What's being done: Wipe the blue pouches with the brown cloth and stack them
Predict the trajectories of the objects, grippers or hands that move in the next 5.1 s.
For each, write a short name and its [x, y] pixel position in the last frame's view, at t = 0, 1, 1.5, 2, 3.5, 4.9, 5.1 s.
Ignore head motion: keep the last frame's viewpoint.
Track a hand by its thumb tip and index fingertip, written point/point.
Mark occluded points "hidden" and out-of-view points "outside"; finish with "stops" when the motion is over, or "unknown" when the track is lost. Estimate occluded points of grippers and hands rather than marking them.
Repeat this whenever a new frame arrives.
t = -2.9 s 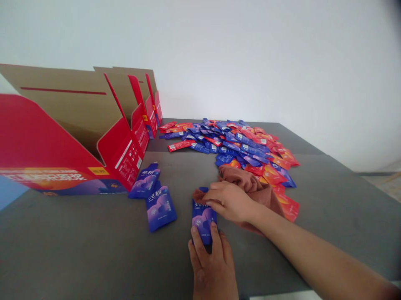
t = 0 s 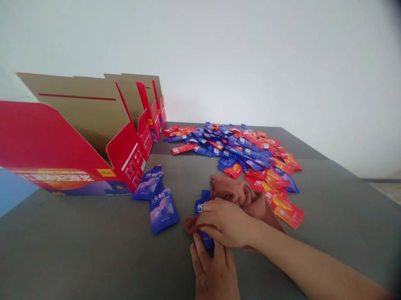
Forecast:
brown cloth: [241, 200] [254, 192] [247, 197] [243, 197] [242, 197] [245, 197] [252, 193]
right hand: [204, 227]/[199, 228] [211, 202]/[208, 203] [207, 218]/[203, 218] [207, 223]/[203, 225] [207, 226]/[203, 228] [207, 220]/[204, 220] [208, 210]/[205, 210]

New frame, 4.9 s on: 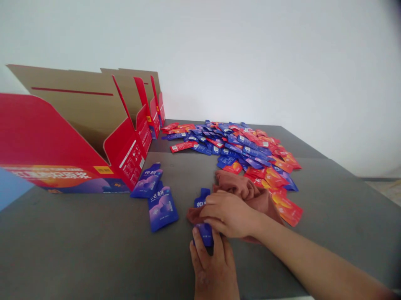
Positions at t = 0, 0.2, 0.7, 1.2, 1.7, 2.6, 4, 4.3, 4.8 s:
brown cloth: [244, 195] [251, 190] [242, 195] [250, 192] [254, 189] [241, 196] [246, 194] [250, 190] [242, 196]
right hand: [207, 218]/[203, 217] [207, 208]/[204, 208] [204, 222]/[201, 222] [208, 211]/[204, 211] [210, 198]/[209, 199] [205, 225]/[203, 225] [208, 218]/[207, 219] [208, 209]/[206, 210] [206, 224]/[204, 224]

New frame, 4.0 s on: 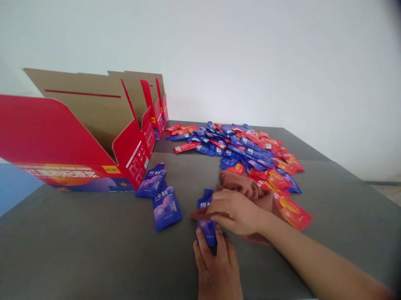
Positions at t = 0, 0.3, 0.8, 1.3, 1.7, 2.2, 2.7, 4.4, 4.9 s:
brown cloth: [249, 195] [253, 191] [245, 197] [254, 192] [255, 190] [247, 195] [255, 191] [276, 204] [274, 245]
right hand: [211, 218]/[210, 220] [211, 210]/[209, 211] [209, 224]/[207, 224] [213, 211]/[211, 211] [213, 202]/[212, 203] [208, 218]/[206, 219] [215, 198]/[214, 200] [250, 172]/[254, 166] [228, 217]/[237, 204]

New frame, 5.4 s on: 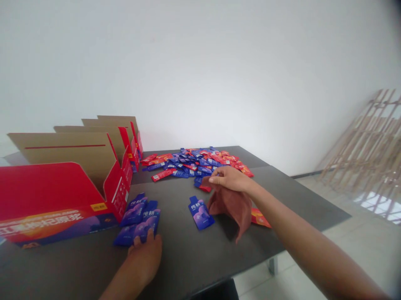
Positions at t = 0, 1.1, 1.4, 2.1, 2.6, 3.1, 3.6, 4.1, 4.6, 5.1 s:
brown cloth: [232, 205] [224, 229] [224, 224] [222, 213] [220, 213] [217, 213] [216, 215] [219, 210] [222, 210] [222, 211]
blue pouch: [200, 213] [193, 229] [194, 235] [194, 235] [194, 237] stops
right hand: [208, 182]/[212, 184] [197, 214]/[195, 213] [193, 217]/[191, 216] [191, 209]/[191, 210] [190, 214]/[191, 216] [191, 227]/[192, 228] [192, 237]/[191, 238] [193, 228]/[193, 229] [193, 216]/[194, 218] [192, 218]/[193, 220]

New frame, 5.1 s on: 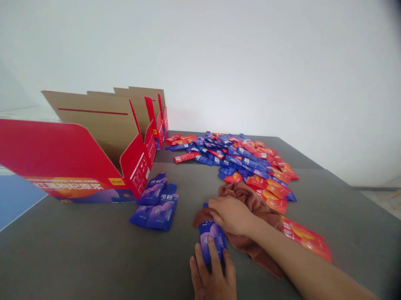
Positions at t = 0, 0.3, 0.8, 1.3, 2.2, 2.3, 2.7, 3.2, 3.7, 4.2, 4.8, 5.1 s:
brown cloth: [252, 215] [249, 216] [252, 215] [248, 212] [250, 213] [246, 215] [252, 213] [248, 217] [246, 217] [253, 214] [253, 212] [244, 213]
left hand: [220, 261]/[225, 252] [223, 263]/[226, 253] [221, 264]/[224, 252] [219, 264]/[224, 252] [221, 263]/[225, 252] [223, 263]/[225, 254] [221, 263]/[225, 252] [225, 265]/[225, 253] [228, 268]/[226, 254] [226, 266]/[225, 253] [224, 269]/[225, 253] [226, 270]/[225, 254]
right hand: [212, 213]/[213, 215] [214, 227]/[214, 228] [215, 208]/[214, 208] [210, 217]/[209, 217] [216, 217]/[217, 219] [215, 229]/[216, 231] [217, 209]/[218, 212] [213, 222]/[214, 224] [214, 235]/[216, 236] [219, 212]/[222, 215] [217, 209]/[219, 211] [213, 233]/[215, 235]

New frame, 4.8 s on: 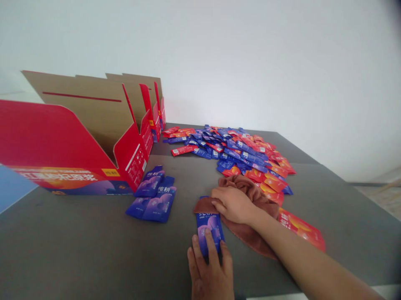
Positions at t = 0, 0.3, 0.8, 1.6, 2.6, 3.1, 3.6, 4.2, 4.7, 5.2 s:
brown cloth: [251, 205] [242, 205] [250, 205] [247, 207] [248, 206] [241, 208] [243, 208] [248, 206] [250, 205] [247, 206]
right hand: [215, 202]/[216, 204] [210, 225]/[212, 226] [215, 202]/[216, 205] [212, 213]/[214, 216] [208, 210]/[210, 211] [207, 226]/[209, 227] [209, 221]/[211, 221] [212, 208]/[213, 210] [211, 202]/[213, 204] [207, 211]/[208, 212]

